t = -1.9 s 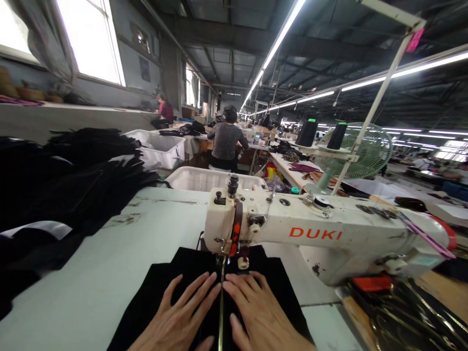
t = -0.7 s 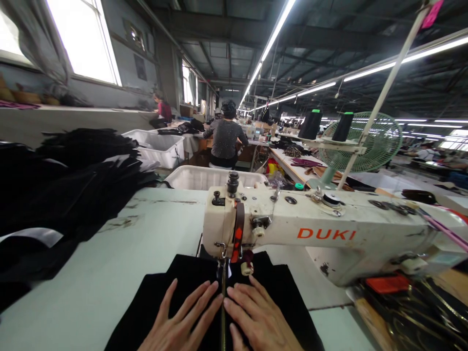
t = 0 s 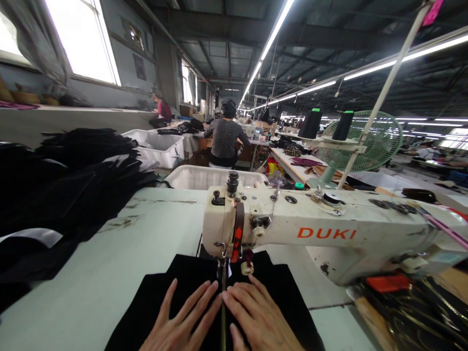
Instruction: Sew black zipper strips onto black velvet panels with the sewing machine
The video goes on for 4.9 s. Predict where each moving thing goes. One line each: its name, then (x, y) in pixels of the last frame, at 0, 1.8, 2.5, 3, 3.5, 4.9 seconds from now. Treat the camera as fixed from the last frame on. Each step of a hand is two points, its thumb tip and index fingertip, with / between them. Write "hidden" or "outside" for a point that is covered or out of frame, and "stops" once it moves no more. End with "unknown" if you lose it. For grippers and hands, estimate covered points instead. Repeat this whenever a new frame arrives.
black velvet panels joined by a zipper: (219, 312) (218, 301) (218, 303) (219, 303) (219, 301) (219, 345)
right hand: (234, 320)/(222, 296) (235, 304)/(222, 299) (234, 306)/(222, 303) (233, 310)/(222, 303) (230, 309)/(223, 293) outside/(226, 340)

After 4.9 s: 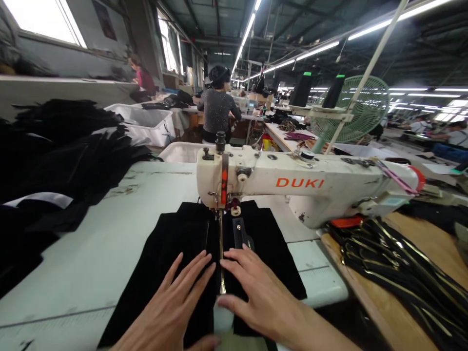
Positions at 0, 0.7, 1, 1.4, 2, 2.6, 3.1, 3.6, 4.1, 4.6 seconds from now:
left hand: (210, 316)/(217, 265) (192, 302)/(209, 286) (204, 310)/(216, 301) (204, 310)/(216, 298) (187, 303)/(196, 291) (195, 301)/(210, 284) (193, 317)/(213, 301) (184, 321)/(220, 299) (184, 323)/(221, 301) (190, 310)/(213, 303)
right hand: (219, 292)/(220, 259) (223, 295)/(215, 278) (229, 292)/(217, 273) (229, 295)/(216, 274) (213, 292)/(210, 297) unknown

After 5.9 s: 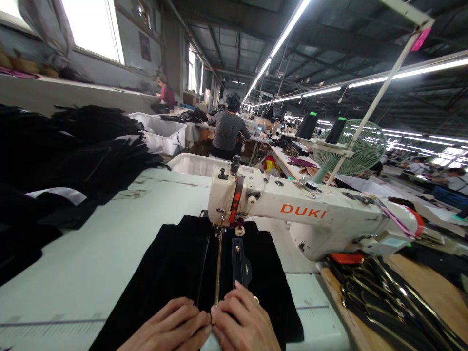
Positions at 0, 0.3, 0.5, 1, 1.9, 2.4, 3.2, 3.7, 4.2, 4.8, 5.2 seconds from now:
black velvet panels joined by a zipper: (212, 277) (212, 265) (212, 258) (213, 244) (202, 226) (200, 226) (203, 222) (201, 226) (199, 224) stops

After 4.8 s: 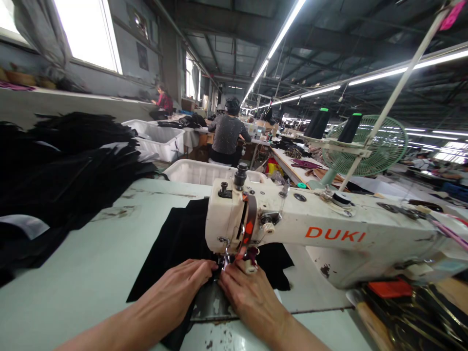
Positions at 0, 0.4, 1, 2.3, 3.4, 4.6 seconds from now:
black velvet panels joined by a zipper: (200, 250) (200, 248) (201, 249) (200, 263) outside outside
left hand: (202, 279)/(218, 281) (201, 284)/(227, 288) (208, 294)/(220, 299) (203, 242)/(214, 241) outside unknown
right hand: (223, 279)/(219, 282) (223, 280)/(219, 276) (225, 281)/(221, 275) (234, 270)/(237, 278) outside unknown

